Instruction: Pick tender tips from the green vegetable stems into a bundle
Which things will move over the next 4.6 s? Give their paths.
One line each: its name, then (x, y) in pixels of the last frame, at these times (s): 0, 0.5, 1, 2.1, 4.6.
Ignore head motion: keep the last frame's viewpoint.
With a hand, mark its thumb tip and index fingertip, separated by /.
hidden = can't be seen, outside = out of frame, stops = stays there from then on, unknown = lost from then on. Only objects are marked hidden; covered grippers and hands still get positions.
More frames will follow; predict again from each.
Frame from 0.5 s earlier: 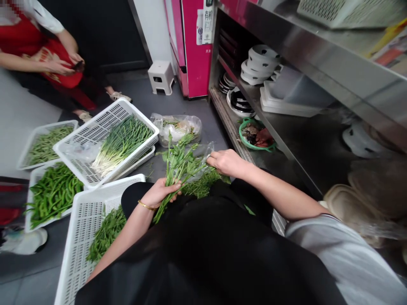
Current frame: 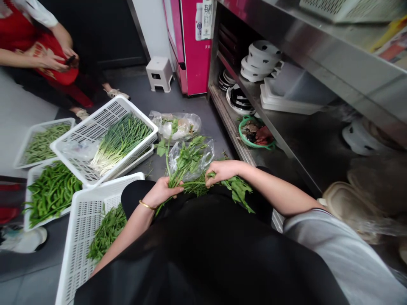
small bunch of leafy green stems: (181, 170) (173, 166) (183, 168) (177, 170) (172, 180)
handful of tender green tips: (236, 186) (233, 182) (218, 186) (213, 182) (26, 286)
left hand: (185, 190)/(182, 187) (182, 179)/(178, 181) (191, 179)/(189, 181) (183, 182)/(188, 181) (174, 177)/(180, 177)
right hand: (208, 187)/(209, 186) (215, 166)/(216, 171) (205, 172)/(205, 169) (202, 170)/(199, 169) (96, 186)/(100, 179)

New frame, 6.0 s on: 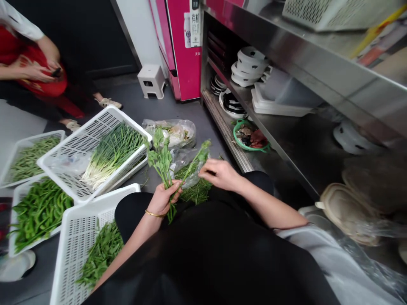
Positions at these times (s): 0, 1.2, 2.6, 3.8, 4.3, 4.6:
small bunch of leafy green stems: (165, 172) (164, 183) (181, 179) (158, 182) (175, 182) (165, 188)
handful of tender green tips: hidden (220, 173) (203, 194) (222, 163) (196, 199) (223, 178)
left hand: (181, 183)/(182, 183) (177, 194)/(180, 194) (186, 191)/(197, 192) (172, 196)/(174, 200) (179, 200)/(180, 203) (174, 194)/(180, 194)
right hand: (198, 173)/(199, 173) (213, 156)/(207, 164) (186, 182)/(195, 182) (218, 152)/(213, 155) (189, 194)/(192, 195) (219, 153)/(221, 163)

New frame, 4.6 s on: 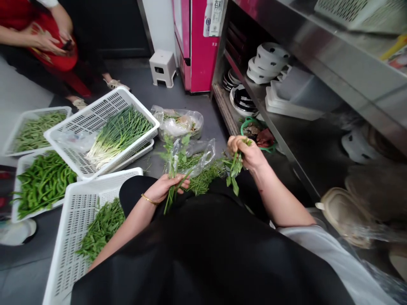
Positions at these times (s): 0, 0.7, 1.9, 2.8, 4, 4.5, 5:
small bunch of leafy green stems: (173, 171) (172, 166) (185, 171) (187, 171) (172, 172) (180, 181) (187, 179)
handful of tender green tips: (235, 165) (229, 190) (204, 185) (221, 176) (205, 186) (202, 183) (213, 180)
left hand: (182, 177)/(187, 179) (181, 176)/(186, 177) (191, 181)/(190, 187) (183, 175)/(196, 184) (180, 178)/(183, 183) (190, 181)/(194, 184) (187, 179)/(186, 184)
right hand: (235, 140)/(233, 151) (204, 180)/(203, 181) (201, 176)/(200, 178) (217, 168)/(210, 164) (198, 166)/(201, 173) (200, 175)/(196, 173) (210, 164)/(209, 167)

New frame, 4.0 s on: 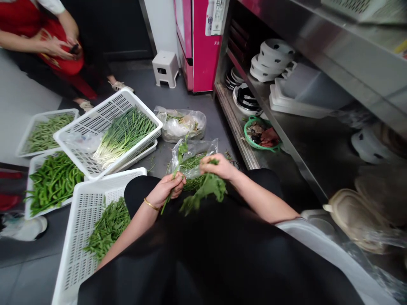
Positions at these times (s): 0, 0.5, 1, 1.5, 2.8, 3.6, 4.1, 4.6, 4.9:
small bunch of leafy green stems: (176, 172) (184, 181) (191, 179) (193, 178) (183, 170) (194, 172) hidden hidden hidden
handful of tender green tips: (209, 186) (206, 183) (217, 181) (210, 192) (223, 192) (220, 190) (207, 159) (63, 239) hidden
left hand: (184, 178)/(186, 183) (194, 181)/(198, 184) (191, 179)/(190, 184) (194, 183)/(194, 184) (194, 171)/(195, 171) (198, 175)/(198, 178) (177, 175)/(182, 166) (149, 216)/(160, 211) (151, 192)/(158, 187)
right hand: (202, 167)/(205, 173) (204, 175)/(200, 173) (214, 164)/(213, 167) (196, 179)/(198, 177) (204, 177)/(205, 178) (205, 183)/(207, 184) (197, 141)/(202, 146) (85, 195)/(88, 186) (196, 163)/(198, 165)

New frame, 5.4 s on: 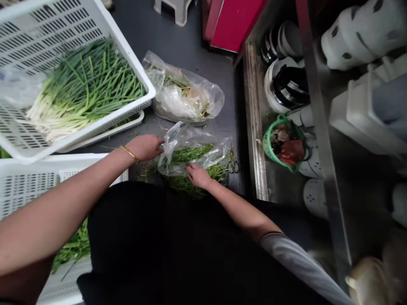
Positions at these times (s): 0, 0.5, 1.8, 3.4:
clear plastic bag of green stems: (194, 151) (193, 156) (189, 140) (191, 146)
large bunch of leafy green stems: (189, 154) (189, 154) (183, 138) (182, 149)
left hand: (164, 152)/(163, 146) (172, 147)/(169, 144) (180, 143)/(183, 143) (171, 147)/(174, 143)
right hand: (189, 174)/(186, 168) (197, 187)/(198, 184) (180, 131)/(177, 127) (190, 147)/(187, 145)

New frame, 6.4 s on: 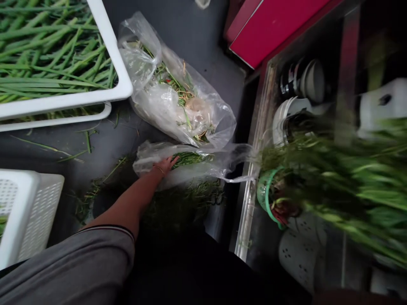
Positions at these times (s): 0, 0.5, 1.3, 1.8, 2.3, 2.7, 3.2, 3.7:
clear plastic bag of green stems: (191, 163) (191, 175) hidden hidden hidden hidden hidden hidden
left hand: (174, 163)/(178, 159) (201, 190)/(200, 181) unknown

